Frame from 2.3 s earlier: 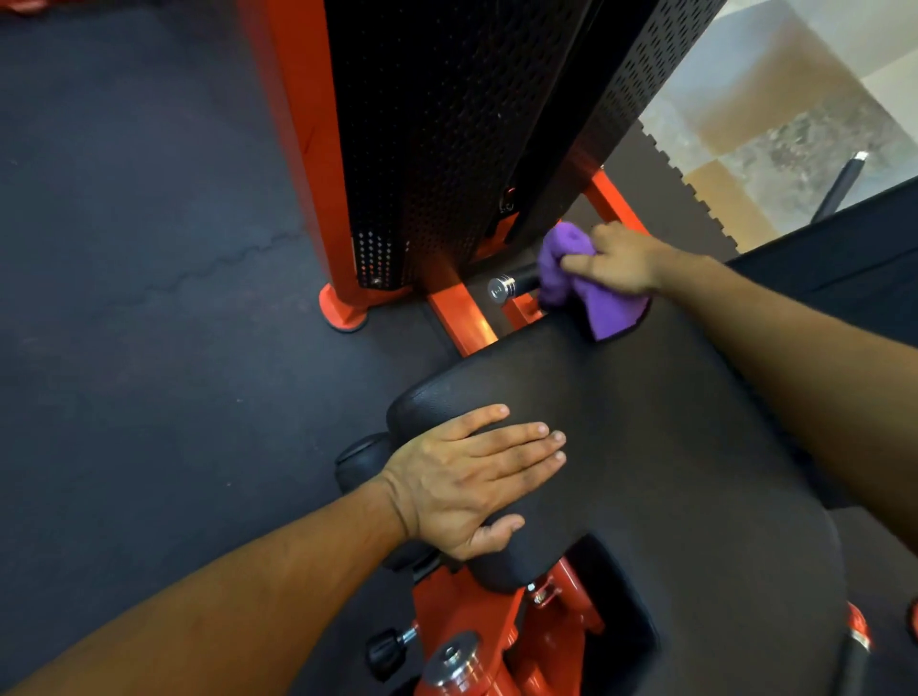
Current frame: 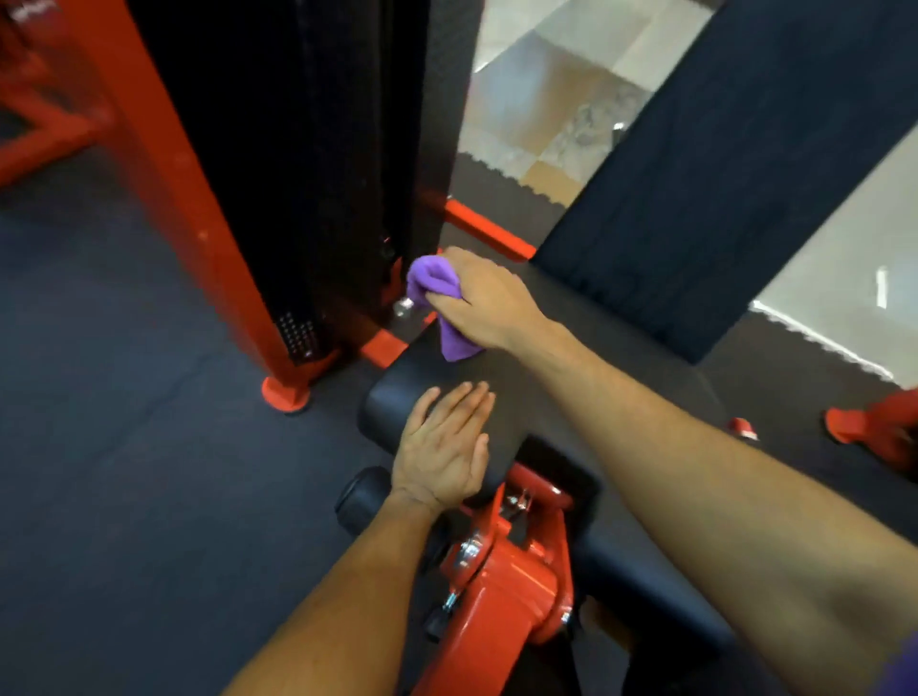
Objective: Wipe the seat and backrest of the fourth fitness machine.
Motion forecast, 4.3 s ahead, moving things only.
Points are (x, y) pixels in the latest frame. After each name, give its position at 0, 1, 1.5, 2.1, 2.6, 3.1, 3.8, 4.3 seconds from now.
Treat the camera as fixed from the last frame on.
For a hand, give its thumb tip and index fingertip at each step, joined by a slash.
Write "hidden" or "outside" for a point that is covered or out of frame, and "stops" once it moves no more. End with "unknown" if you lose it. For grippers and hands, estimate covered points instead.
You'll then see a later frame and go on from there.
purple cleaning cloth: (442, 301) (703, 365) (672, 343) (672, 342) (622, 287) (620, 308) (611, 291) (554, 271)
left hand: (480, 435)/(484, 398) (620, 341)/(627, 315) (605, 353)/(621, 328) (618, 357)/(623, 331) (574, 335)/(580, 296) (572, 340)/(574, 298) (584, 354)/(590, 311) (614, 407)/(640, 361)
right hand: (435, 290)/(443, 291) (693, 349)/(698, 368) (659, 331)/(666, 335) (664, 336)/(672, 339) (618, 282)/(614, 283) (601, 302)/(605, 303) (593, 280)/(584, 284) (538, 254)/(539, 261)

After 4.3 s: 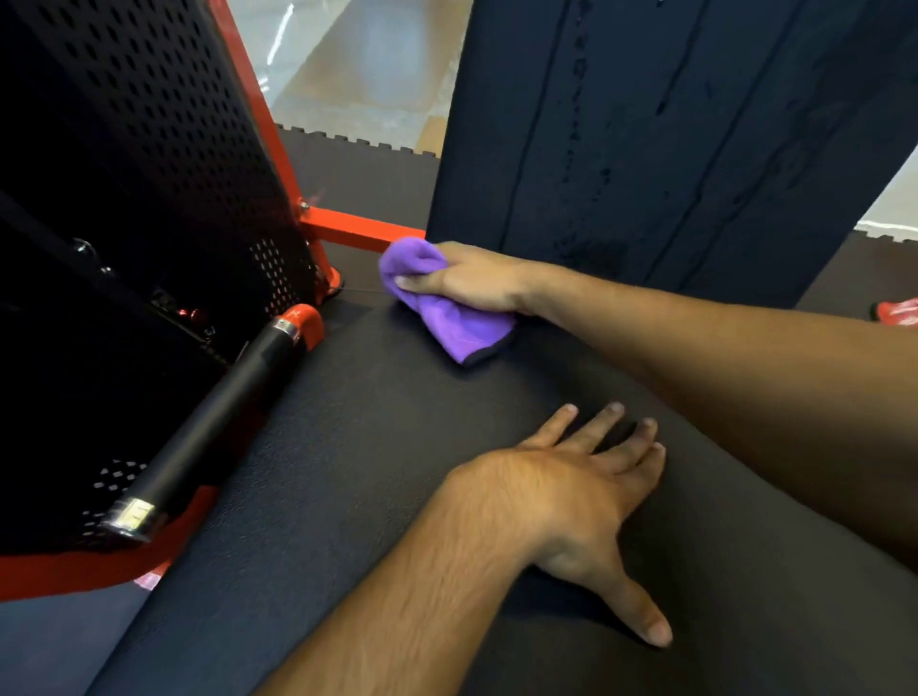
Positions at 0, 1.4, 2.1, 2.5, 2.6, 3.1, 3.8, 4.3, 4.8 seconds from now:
purple cleaning cloth: (445, 304) (866, 452) hidden hidden hidden hidden hidden outside hidden
left hand: (655, 617)/(665, 443) (653, 426)/(626, 360) outside unknown
right hand: (403, 283)/(410, 295) (897, 465)/(845, 351) unknown

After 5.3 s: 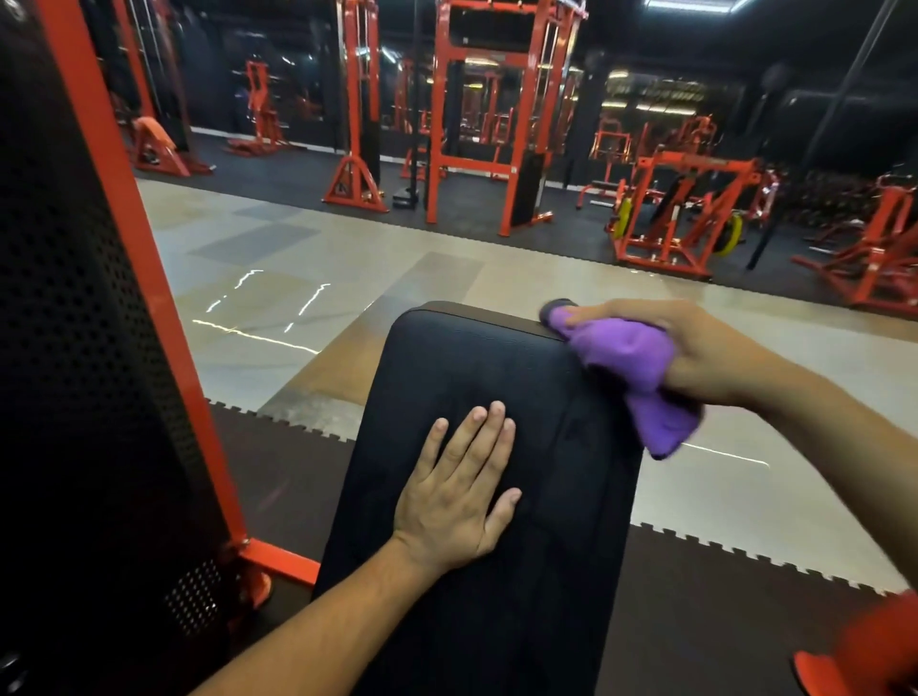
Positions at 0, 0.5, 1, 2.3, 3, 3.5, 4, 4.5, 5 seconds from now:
purple cleaning cloth: (634, 370) (451, 338) (570, 357) (626, 427) (609, 531) (613, 620) (599, 667) outside outside
left hand: (510, 479)/(501, 413) (508, 478)/(498, 414) (507, 480)/(498, 413) (524, 546)/(556, 499) (523, 539)/(553, 494) (535, 596)/(532, 532) (533, 615)/(547, 559) stops
right hand: (618, 354)/(562, 318) (464, 327)/(417, 302) (575, 345)/(549, 318) (614, 445)/(663, 375) (588, 550)/(646, 472) (613, 639)/(636, 558) (600, 676)/(615, 607) (588, 676)/(628, 623) outside/(646, 676)

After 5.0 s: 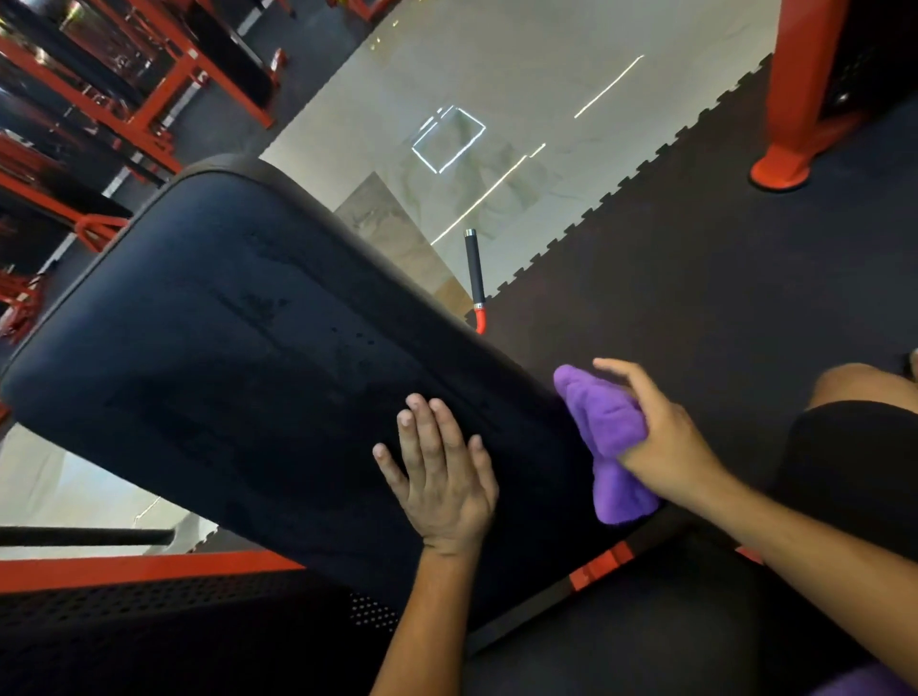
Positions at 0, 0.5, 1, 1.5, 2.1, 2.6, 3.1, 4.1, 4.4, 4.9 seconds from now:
purple cleaning cloth: (608, 438) (577, 427) (604, 449) (650, 467) (657, 471) (616, 461) outside (117, 476) (53, 456) (264, 529)
left hand: (466, 438)/(421, 401) (513, 454)/(457, 424) (531, 465)/(493, 427) (549, 480)/(543, 440) (549, 484)/(545, 444) (532, 485)/(513, 442) (364, 470)/(290, 450) (363, 480)/(291, 459) (380, 500)/(315, 478) (420, 539)/(368, 524)
right hand: (594, 429)/(584, 371) (572, 427)/(561, 394) (597, 448)/(589, 420) (641, 443)/(632, 456) (643, 453)/(637, 457) (618, 448)/(589, 432) outside (122, 520)/(111, 506) (63, 486)/(47, 484) (250, 561)/(260, 537)

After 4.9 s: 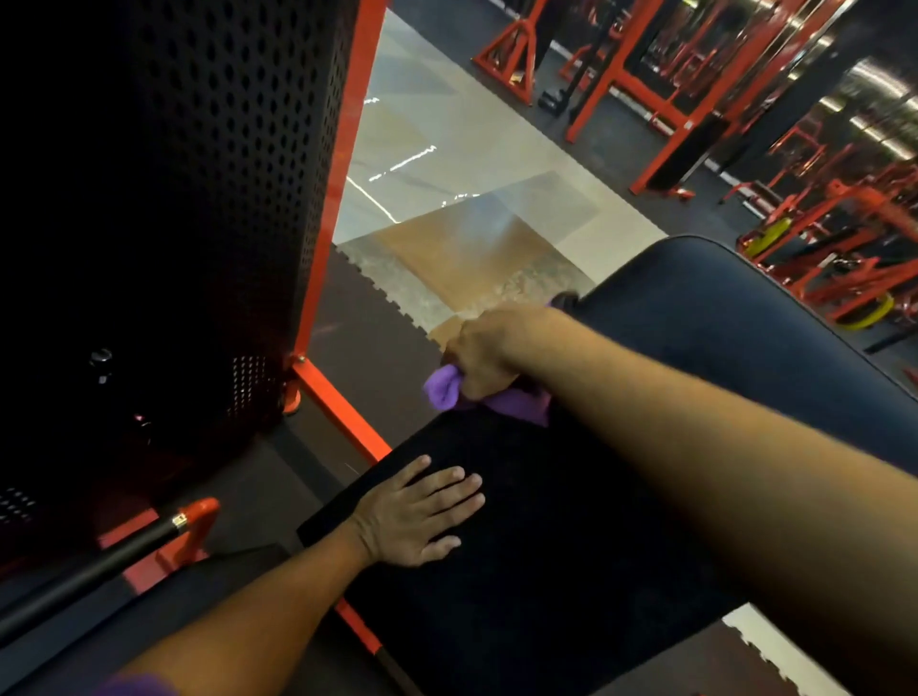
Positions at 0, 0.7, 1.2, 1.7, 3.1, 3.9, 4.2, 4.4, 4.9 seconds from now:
purple cleaning cloth: (485, 393) (476, 414) (394, 476) (404, 463) (369, 492) (324, 501) (330, 517) (406, 635) (407, 629)
left hand: (460, 526)/(482, 481) (435, 532)/(454, 477) (319, 647)/(327, 577) (316, 655)/(329, 581) (281, 655)/(300, 587) (268, 652)/(297, 587) stops
right hand: (460, 388)/(465, 381) (464, 409)/(437, 389) (393, 483)/(388, 452) (406, 469)/(400, 442) (365, 482)/(354, 490) (305, 549)/(295, 538) (322, 589)/(302, 559) (414, 692)/(388, 667) (411, 676)/(399, 665)

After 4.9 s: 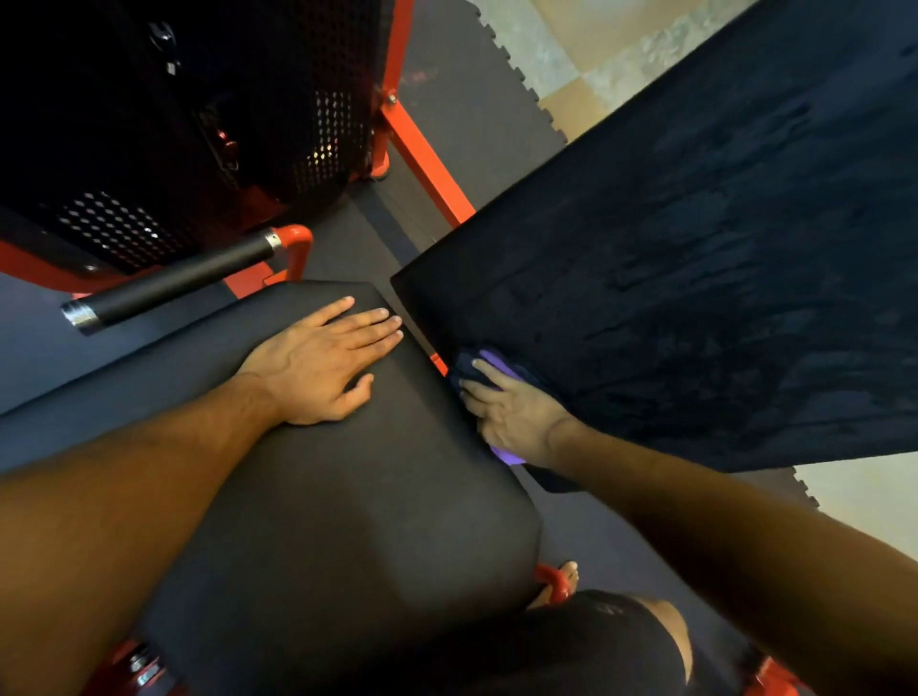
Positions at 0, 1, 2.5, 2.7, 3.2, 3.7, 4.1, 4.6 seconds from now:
purple cleaning cloth: (495, 387) (555, 471) (536, 484) (479, 404) (697, 503) (600, 466) (652, 457) (689, 455)
left hand: (370, 375)/(395, 325) (368, 372)/(393, 324) (372, 372)/(398, 325) (367, 375)/(394, 328) (402, 397)/(422, 340) (439, 455)/(463, 399) stops
right hand: (495, 424)/(483, 414) (563, 514)/(555, 503) (524, 485)/(497, 454) (482, 424)/(458, 364) (684, 500)/(734, 478) (562, 477)/(561, 442) (629, 449)/(635, 419) (700, 480)/(736, 439)

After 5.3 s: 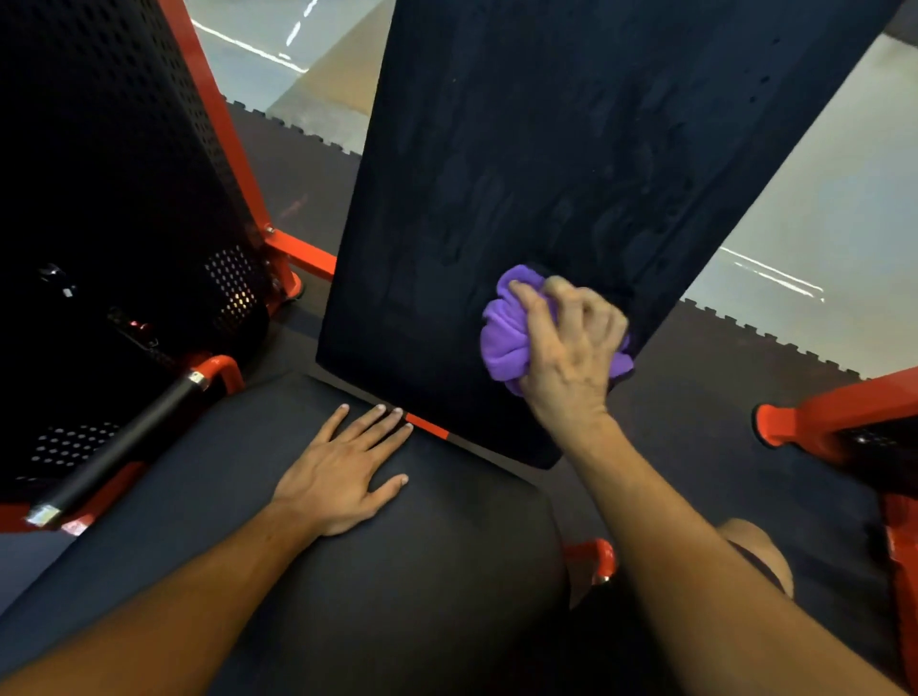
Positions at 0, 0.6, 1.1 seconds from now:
purple cleaning cloth: (531, 330) (469, 332) (482, 336)
right hand: (532, 332)/(529, 282) (461, 322)/(448, 299) (486, 311)/(469, 301)

